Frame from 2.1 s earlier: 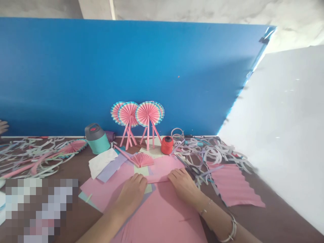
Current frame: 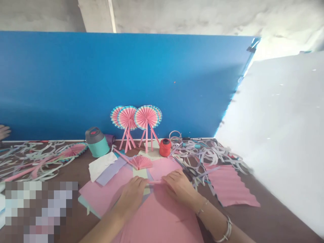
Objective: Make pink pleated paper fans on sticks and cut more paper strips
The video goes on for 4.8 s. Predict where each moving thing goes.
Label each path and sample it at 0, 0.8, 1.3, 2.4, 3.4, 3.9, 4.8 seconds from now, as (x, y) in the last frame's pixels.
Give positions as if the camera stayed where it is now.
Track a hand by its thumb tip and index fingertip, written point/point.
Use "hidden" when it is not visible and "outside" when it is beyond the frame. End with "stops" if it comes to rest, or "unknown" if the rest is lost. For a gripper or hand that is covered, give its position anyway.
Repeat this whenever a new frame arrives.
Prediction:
pink rolled paper stick: (156, 182) (158, 175) (154, 177) (155, 180) (156, 176) (157, 176) (167, 170)
left hand: (140, 189)/(149, 183) (143, 177)/(145, 176) (143, 170)/(142, 179) (146, 170)/(148, 173) (134, 161)/(136, 168) (138, 164)/(139, 174) (136, 169)/(140, 161)
right hand: (166, 184)/(163, 183) (175, 175)/(174, 181) (159, 181)/(161, 189) (157, 183)/(163, 194) (159, 180)/(162, 190) (163, 181)/(165, 190) (171, 176)/(162, 170)

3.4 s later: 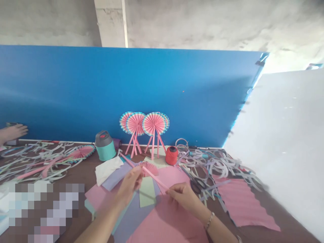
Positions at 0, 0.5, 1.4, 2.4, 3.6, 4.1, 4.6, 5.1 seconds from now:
pink rolled paper stick: (163, 186) (164, 185) (174, 180) (190, 177) (175, 166) (176, 168) (178, 163) (184, 166)
pink pleated fan with pale rim and handle: (148, 167) (148, 167) (148, 170) (170, 179) (153, 154) (154, 155) (160, 155) (160, 157)
left hand: (141, 168)/(143, 175) (145, 170)/(146, 182) (143, 176)/(147, 167) (167, 191)/(163, 191) (149, 144)/(152, 142) (150, 145)/(155, 146) (149, 146)/(156, 143) (152, 152)/(159, 147)
right hand: (166, 190)/(169, 201) (170, 191)/(172, 201) (178, 186)/(169, 179) (183, 181)/(180, 168) (173, 154)/(174, 169) (173, 155)/(171, 164) (180, 152)/(172, 158) (182, 155)/(176, 163)

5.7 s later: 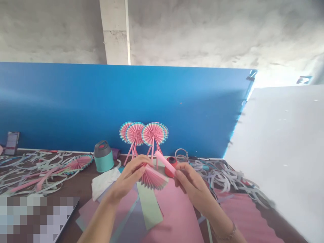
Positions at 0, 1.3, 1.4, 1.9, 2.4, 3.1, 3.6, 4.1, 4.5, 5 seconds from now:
pink rolled paper stick: (176, 173) (173, 178) (173, 179) (173, 183) (175, 198) (177, 203) (178, 204) (191, 186) (195, 188) (197, 190)
pink pleated fan with pale rim and handle: (153, 178) (168, 196) (167, 195) (168, 203) (165, 199) (165, 195) (166, 196) (165, 183) (162, 181) (162, 179)
left hand: (146, 166)/(155, 168) (164, 185)/(175, 180) (164, 184)/(174, 179) (164, 185)/(174, 187) (159, 180)/(169, 181) (159, 178)/(168, 179) (161, 179)/(169, 180) (158, 174)/(166, 173) (157, 169)/(163, 173) (156, 167)/(164, 168)
right hand: (177, 170)/(174, 175) (177, 177)/(175, 180) (177, 178)/(176, 182) (173, 189)/(174, 189) (172, 185)/(169, 189) (167, 181)/(168, 183) (164, 180)/(159, 185) (179, 176)/(171, 172) (180, 177)/(169, 172) (179, 179)/(169, 175)

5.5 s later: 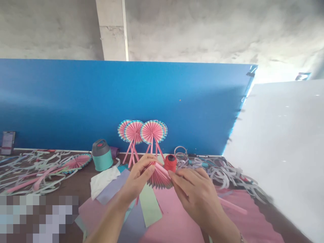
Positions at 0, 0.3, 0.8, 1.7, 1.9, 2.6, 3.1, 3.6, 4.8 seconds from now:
pink rolled paper stick: (197, 189) (199, 190) (200, 189) (183, 189) (181, 187) (183, 179) (182, 189) (184, 191) (184, 183)
pink pleated fan with pale rim and handle: (160, 177) (160, 176) (160, 176) (158, 173) (155, 173) (165, 172) (165, 176) (166, 178) (161, 176)
left hand: (154, 165)/(162, 166) (156, 164)/(163, 165) (158, 164)/(164, 167) (154, 161)/(159, 164) (151, 161)/(155, 167) (159, 164)/(159, 157) (166, 174)/(166, 171) (168, 179)/(167, 170) (153, 165)/(155, 167)
right hand: (177, 178)/(168, 176) (178, 178)/(169, 178) (179, 180)/(167, 180) (172, 184)/(160, 170) (163, 188)/(158, 174) (172, 177)/(169, 178) (169, 185)/(165, 174) (169, 180)/(173, 186) (174, 177)/(172, 185)

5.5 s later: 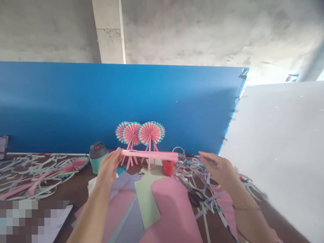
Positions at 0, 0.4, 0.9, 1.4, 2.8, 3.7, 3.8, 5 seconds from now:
pink rolled paper stick: (151, 157) (171, 165) (188, 160) (195, 161) (167, 186) (170, 200) (174, 204) (160, 177)
pink pleated fan with pale rim and handle: (133, 153) (151, 159) (163, 148) (160, 156) (153, 146) (168, 156) (172, 158) (178, 163)
left hand: (123, 148)/(123, 151) (142, 155)/(144, 161) (138, 159)/(129, 144) (151, 164)/(145, 149) (157, 165)/(157, 161) (168, 175)/(168, 164) (171, 178)/(169, 164) (168, 177)/(167, 174)
right hand: (200, 157)/(196, 154) (171, 170)/(165, 159) (187, 160)/(181, 159) (189, 161)/(179, 157) (161, 173)/(159, 170) (175, 168)/(176, 167) (178, 166)/(178, 167) (183, 163)/(175, 163)

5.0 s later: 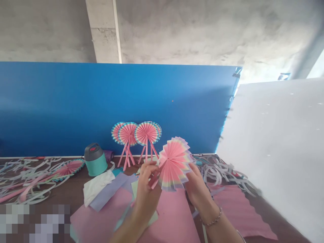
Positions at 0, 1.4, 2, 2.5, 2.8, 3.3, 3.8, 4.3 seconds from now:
pink rolled paper stick: (156, 177) (130, 171) (130, 171) (130, 170) (127, 170) (134, 185) (153, 189) (152, 190)
pink pleated fan with pale rim and handle: (174, 163) (167, 178) (167, 182) (165, 183) (165, 174) (169, 158) stops
left hand: (164, 176)/(163, 174) (150, 176)/(160, 178) (148, 178)/(159, 180) (150, 178)/(157, 183) (147, 173)/(155, 176) (150, 175)/(159, 173) (158, 175)/(160, 171) (159, 174)/(161, 172)
right hand: (179, 163)/(171, 163) (170, 174)/(169, 176) (171, 175)/(170, 179) (168, 178)/(168, 179) (172, 168)/(172, 173) (168, 169)/(171, 177) (172, 168)/(173, 176) (169, 170)/(171, 179)

